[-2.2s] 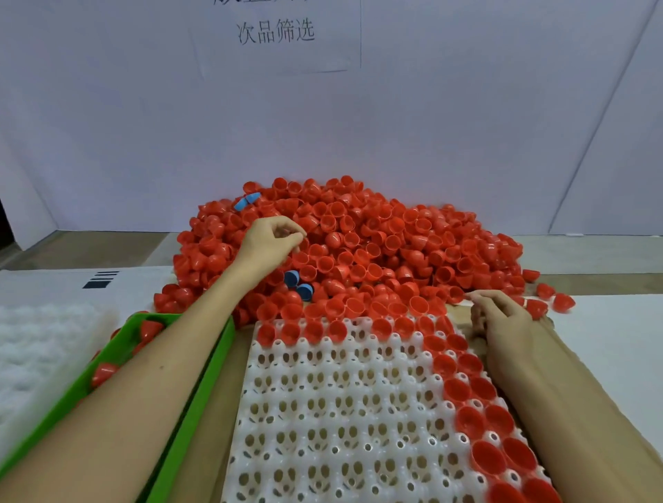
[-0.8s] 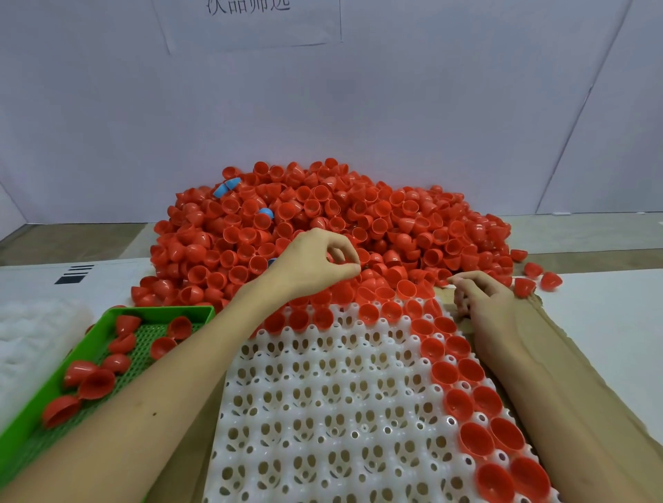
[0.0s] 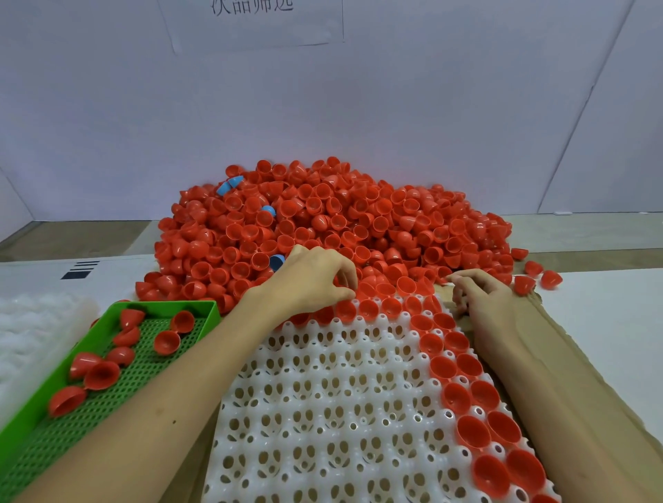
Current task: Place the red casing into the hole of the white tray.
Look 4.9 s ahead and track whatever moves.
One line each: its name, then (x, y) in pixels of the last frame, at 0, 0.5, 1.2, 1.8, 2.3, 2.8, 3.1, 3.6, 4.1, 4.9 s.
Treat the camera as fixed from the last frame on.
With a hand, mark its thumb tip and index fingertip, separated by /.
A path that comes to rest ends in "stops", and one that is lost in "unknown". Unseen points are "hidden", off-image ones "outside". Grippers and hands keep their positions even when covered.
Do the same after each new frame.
pair of red plastic casings: hidden hidden hidden hidden hidden (247, 232) (234, 205) (308, 231) (340, 343) (405, 464)
left hand: (358, 289)/(358, 285) (392, 310)/(387, 268) (427, 326)/(416, 282) (420, 330)/(417, 288) (310, 237)/(299, 207) (255, 232)/(249, 216) (237, 200)/(234, 195) (270, 240)/(321, 230) (293, 335)/(339, 342) (394, 429)/(397, 434)
right hand: (455, 279)/(445, 282) (435, 284)/(418, 272) (423, 286)/(411, 276) (426, 288)/(414, 274) (473, 267)/(453, 263) (470, 276)/(450, 278) (472, 276)/(452, 279) (474, 235)/(462, 231) (340, 354)/(334, 339) (407, 502)/(420, 496)

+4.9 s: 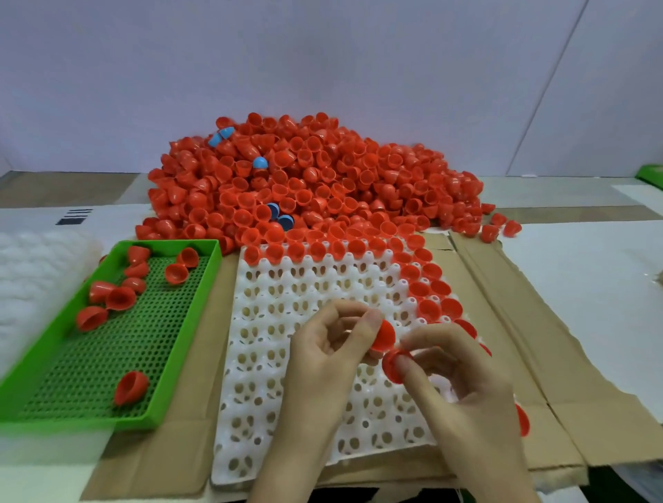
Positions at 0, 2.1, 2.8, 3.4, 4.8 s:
pair of red plastic casings: (388, 351) (464, 415) stops
pair of red plastic casings: hidden (268, 180) (231, 162) (366, 270) (358, 314)
red plastic casing: hidden hidden (219, 161) (339, 282) (258, 275)
left hand: (383, 305)/(384, 315) (286, 195)/(279, 177) (227, 157)/(231, 149) (387, 265)/(385, 257) (268, 267)/(256, 266)
right hand: (391, 363)/(401, 348) (505, 270)/(492, 272) (537, 319)/(525, 314) (367, 275)/(368, 247) (393, 305)/(358, 283)

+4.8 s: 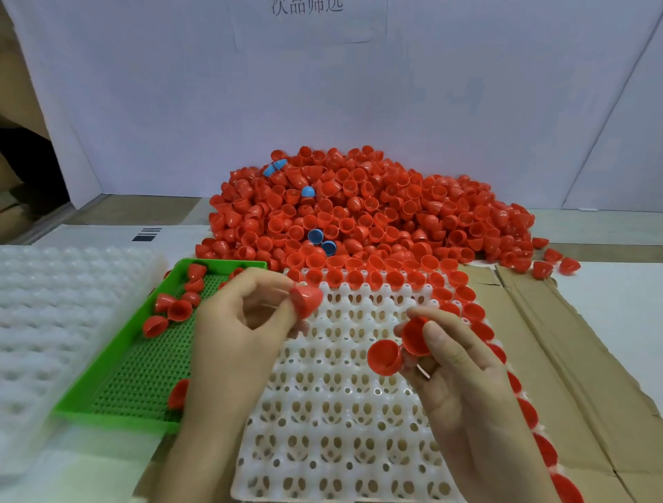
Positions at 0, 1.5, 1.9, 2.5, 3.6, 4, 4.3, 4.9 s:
pair of red plastic casings: (401, 347) (440, 362) (503, 395) (442, 300) (423, 300) stops
red plastic casing: (306, 300) (225, 312) stops
pair of red plastic casings: hidden hidden hidden hidden hidden (394, 229) (399, 225) (386, 302)
left hand: (316, 293)/(305, 291) (456, 379)/(460, 347) (468, 448)/(466, 361) (435, 460)/(419, 424) (436, 463)/(419, 429) (453, 446)/(423, 431) (445, 409)/(443, 441) (375, 316)/(391, 293)
right hand: (438, 342)/(401, 315) (463, 366)/(452, 357) (505, 414)/(499, 403) (437, 296)/(434, 290) (421, 263)/(412, 266) (391, 236)/(391, 224) (400, 228)/(398, 227) (406, 315)/(400, 305)

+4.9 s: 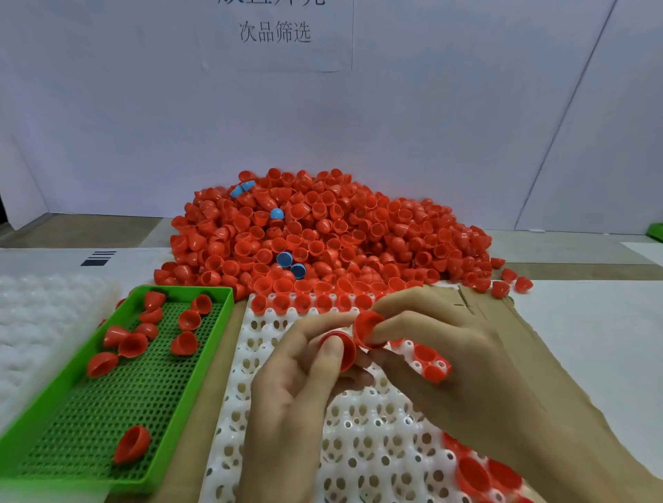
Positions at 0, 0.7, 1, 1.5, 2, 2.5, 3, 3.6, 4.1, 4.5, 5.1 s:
pair of red plastic casings: hidden (397, 374) (420, 390) (446, 383) (408, 374) (413, 373) (417, 380) stops
pair of red plastic casings: hidden hidden hidden hidden hidden hidden (443, 267) (450, 263) (376, 355) (391, 359) (380, 385)
pair of red plastic casings: hidden hidden hidden hidden hidden hidden hidden (457, 259) (365, 345) (361, 355) (346, 378)
left hand: (343, 352)/(359, 326) (356, 356)/(375, 345) (395, 380)/(401, 359) (363, 360)/(370, 338) (357, 364)/(370, 337) (358, 361)/(371, 340) (359, 362)/(369, 341) (358, 364)/(368, 344) (380, 370)/(391, 347) (363, 363)/(386, 361) (371, 371)/(384, 383)
right hand: (375, 345)/(368, 335) (375, 379)/(381, 364) (386, 384)/(395, 372) (437, 378)/(429, 369) (406, 368)/(399, 366) (407, 366)/(388, 362) (433, 265)/(430, 266) (446, 256)/(445, 255) (380, 363)/(376, 350) (389, 371)/(402, 357) (392, 396)/(374, 384)

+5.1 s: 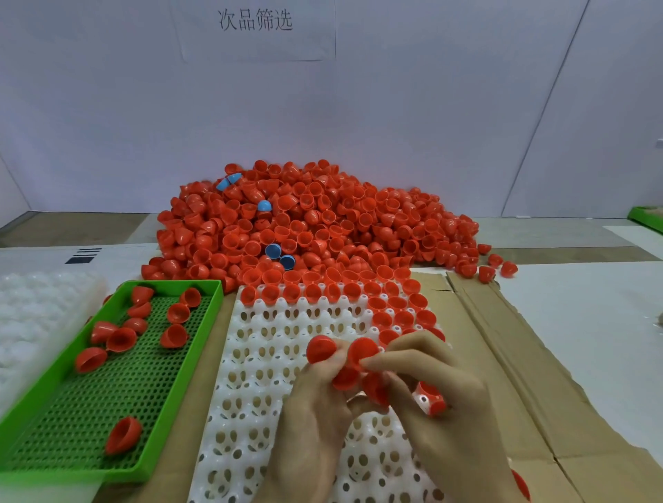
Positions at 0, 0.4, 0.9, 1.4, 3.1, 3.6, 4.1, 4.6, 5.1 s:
pair of red plastic casings: (370, 370) (370, 370) (370, 360) (392, 327) (408, 403) stops
pair of red plastic casings: (331, 361) (304, 368) (302, 367) (316, 373) (315, 348) (316, 347) (317, 347) (315, 357) (318, 363)
pair of red plastic casings: hidden (477, 274) (477, 274) (477, 274) (477, 274) (472, 268) (465, 271) (369, 345) (368, 358)
left hand: (356, 352)/(369, 364) (362, 377)/(340, 388) (370, 384)/(333, 389) (376, 372)/(359, 389) (310, 337)/(348, 336) unknown
right hand: (378, 377)/(359, 365) (379, 355)/(398, 332) (398, 372)/(391, 373) (393, 363)/(394, 322) (391, 466)/(379, 458) (453, 275)/(456, 260) (462, 272)/(462, 274) (381, 345)/(365, 331) (378, 366)/(365, 327)

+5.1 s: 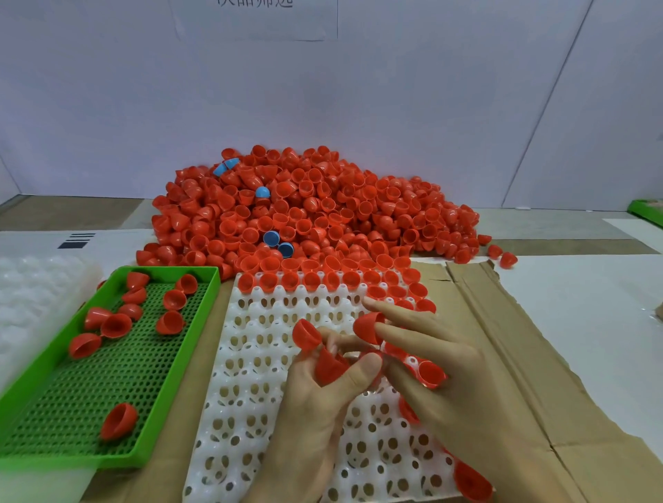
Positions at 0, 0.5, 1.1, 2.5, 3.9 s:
pair of red plastic casings: (318, 351) (312, 351) (325, 352) (388, 346) (359, 300)
pair of red plastic casings: (370, 345) (429, 378) (431, 465) (428, 456) (428, 456)
left hand: (379, 361)/(352, 359) (306, 319)/(339, 364) (344, 336)/(364, 354) (392, 356)/(376, 315) (335, 340)/(349, 323)
right hand: (378, 354)/(366, 315) (429, 382)/(425, 377) (441, 490)/(432, 488) (385, 356)/(382, 345) (354, 299)/(347, 296)

